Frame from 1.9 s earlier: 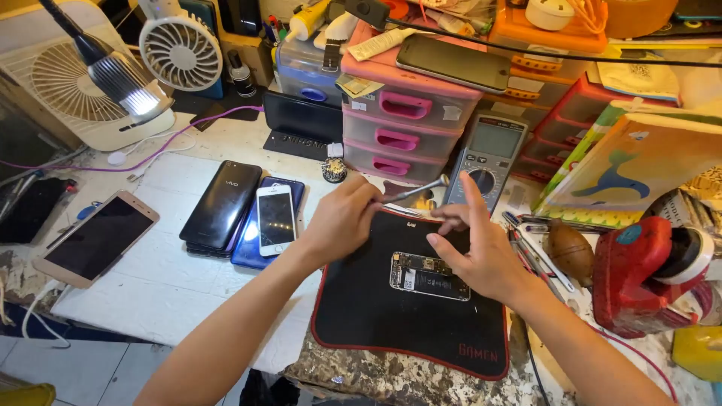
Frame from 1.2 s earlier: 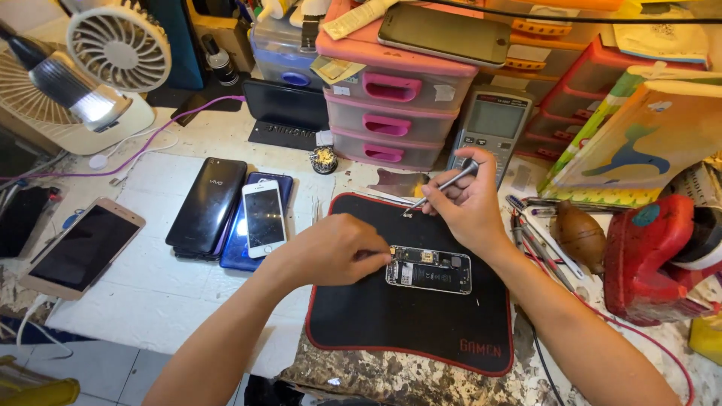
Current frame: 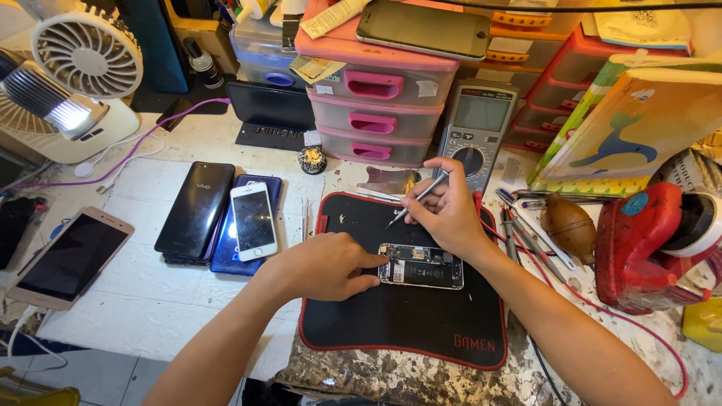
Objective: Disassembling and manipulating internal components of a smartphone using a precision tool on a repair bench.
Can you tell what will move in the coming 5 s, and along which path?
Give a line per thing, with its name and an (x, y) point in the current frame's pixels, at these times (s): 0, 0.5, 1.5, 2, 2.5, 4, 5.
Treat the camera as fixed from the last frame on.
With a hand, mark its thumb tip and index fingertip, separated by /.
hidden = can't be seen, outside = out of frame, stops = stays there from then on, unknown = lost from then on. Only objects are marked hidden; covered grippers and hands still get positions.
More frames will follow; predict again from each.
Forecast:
silver precision screwdriver: (419, 197) (387, 198) (379, 195) (380, 195) (381, 194) (383, 194) (403, 176)
left hand: (375, 277)/(382, 261) (337, 210)/(343, 208) (346, 224)/(352, 214) (352, 220)/(354, 220) (353, 218)/(355, 219) (354, 221)/(357, 215) (354, 202)/(353, 197)
right hand: (406, 201)/(428, 163) (379, 206)/(386, 178) (372, 203)/(374, 176) (371, 203)/(373, 176) (374, 202)/(379, 172) (374, 205)/(378, 175) (392, 181)/(424, 157)

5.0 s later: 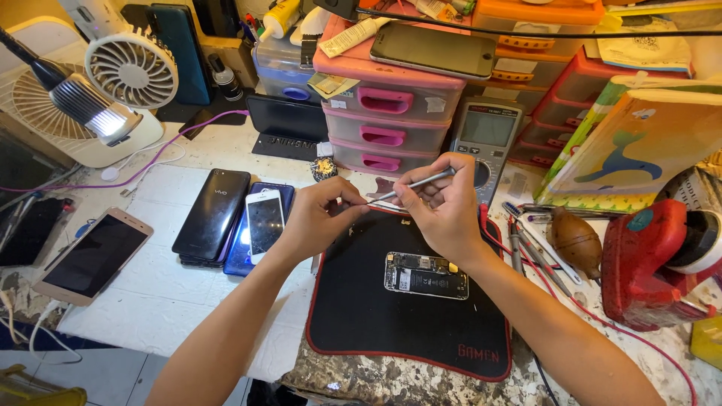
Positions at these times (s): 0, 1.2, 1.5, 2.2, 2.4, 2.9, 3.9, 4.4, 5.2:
silver precision screwdriver: (413, 185) (415, 182) (419, 186) (418, 201) (415, 203) (414, 207) (406, 234) (415, 229) (417, 223)
metal tweezers: hidden hidden hidden hidden hidden hidden (321, 218) (314, 234) (375, 225)
left hand: (365, 209)/(365, 204) (371, 206)/(367, 200) (371, 206)/(368, 201) (372, 207)/(369, 199) (373, 207)/(369, 201) (384, 222)/(385, 212) (384, 253)/(389, 251) (318, 215)/(307, 218) (363, 220)/(375, 230)
right hand: (402, 189)/(433, 168) (404, 183)/(441, 162) (407, 186)/(446, 163) (399, 204)/(438, 187) (395, 206)/(427, 189) (393, 214)/(408, 195) (402, 242)/(399, 238) (412, 242)/(405, 229) (414, 232)/(409, 219)

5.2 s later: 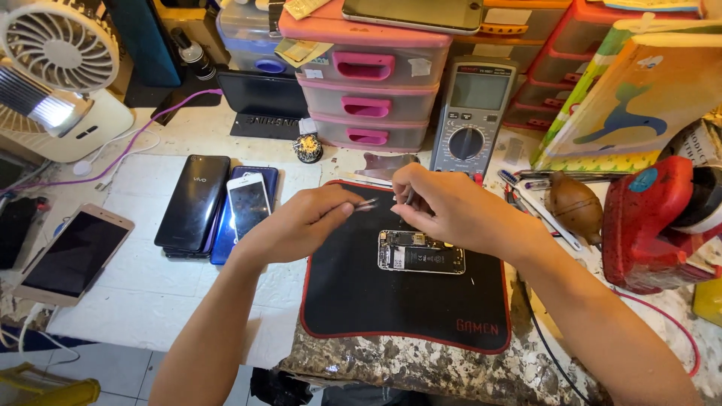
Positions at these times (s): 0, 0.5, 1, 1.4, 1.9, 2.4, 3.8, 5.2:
silver precision screwdriver: (407, 200) (405, 203) (399, 212) (396, 212) (391, 217) (384, 221) (389, 217) (390, 218)
metal tweezers: (361, 205) (367, 222) (364, 211) (363, 211) (363, 210) (358, 209) (368, 225) (369, 227)
left hand: (348, 200)/(363, 210) (358, 216)/(371, 222) (360, 218)/(379, 227) stops
right hand: (404, 210)/(399, 196) (403, 213)/(398, 197) (396, 223)/(388, 209) (392, 224)/(387, 211) (385, 226)/(382, 217) stops

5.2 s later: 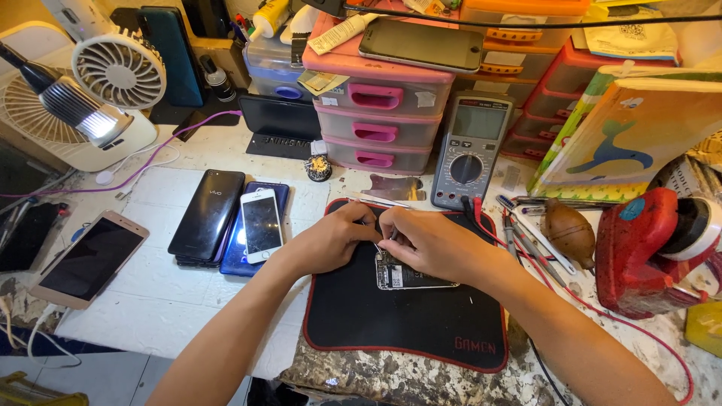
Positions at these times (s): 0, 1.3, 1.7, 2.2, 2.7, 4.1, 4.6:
silver precision screwdriver: (394, 235) hidden hidden (404, 222) (426, 193) (423, 198) (422, 199)
metal tweezers: (373, 242) (369, 239) (369, 239) (372, 234) (359, 213) (358, 223) (358, 223)
left hand: (360, 236)/(382, 241) (361, 236)/(381, 243) (361, 236)/(380, 244) (362, 225)/(385, 230) (376, 222)/(379, 213) (384, 232)/(383, 227) (385, 229)/(384, 224)
right hand: (388, 244)/(385, 235) (384, 247)/(383, 238) (382, 248)/(380, 238) (398, 230)/(399, 212) (412, 195)/(441, 174) (408, 202)/(432, 182) (406, 206)/(425, 186)

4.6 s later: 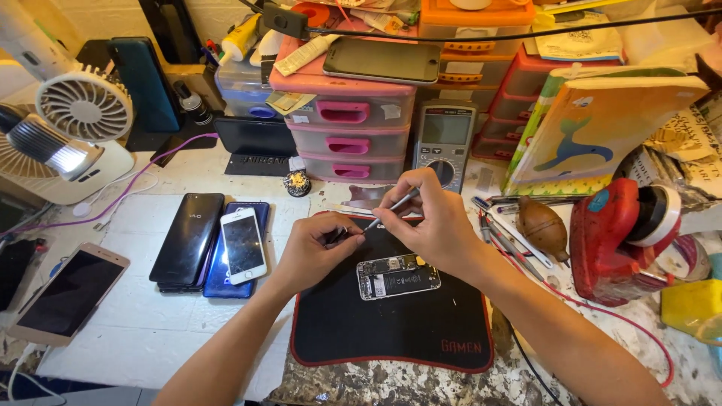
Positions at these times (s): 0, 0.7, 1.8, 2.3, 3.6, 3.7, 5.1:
silver precision screwdriver: (394, 208) (392, 208) (385, 221) (385, 221) (384, 229) (384, 228) (379, 234)
metal tweezers: (336, 236) (335, 234) (345, 250) (345, 269) (357, 265) stops
left hand: (362, 240)/(361, 235) (361, 238)/(362, 229) (341, 257)/(352, 245) (337, 281)/(346, 281) (353, 274)/(357, 273) stops
right hand: (380, 216)/(396, 195) (381, 216)/(397, 192) (378, 224)/(389, 203) (377, 225)/(387, 205) (380, 239)/(375, 225) (379, 239)/(375, 226) (373, 243)/(371, 233)

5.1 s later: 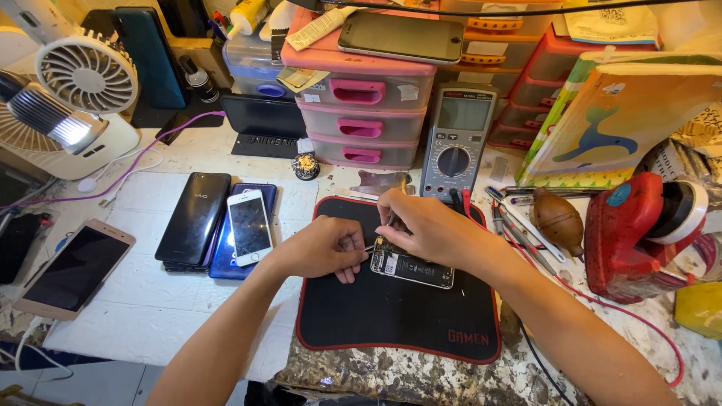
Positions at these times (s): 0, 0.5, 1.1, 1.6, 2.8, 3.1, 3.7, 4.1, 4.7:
silver precision screwdriver: (391, 221) (391, 222) (390, 224) (433, 243) (404, 217) (399, 219) (400, 217) (402, 217) (397, 213)
metal tweezers: (367, 248) (366, 248) (367, 250) (402, 266) (366, 261) (365, 260) (364, 260) (365, 259) (369, 246)
left hand: (360, 260)/(366, 259) (360, 260)/(366, 259) (360, 260)/(366, 259) (400, 272)/(395, 275) (366, 266)/(358, 269) (361, 266)/(358, 268) (362, 266)/(358, 268) (363, 265)/(358, 268) (370, 251)/(361, 253)
right hand: (385, 231)/(383, 220) (385, 231)/(383, 221) (382, 231)/(381, 223) (431, 258)/(427, 228) (399, 231)/(394, 208) (388, 235)/(389, 201) (396, 230)/(389, 206) stops

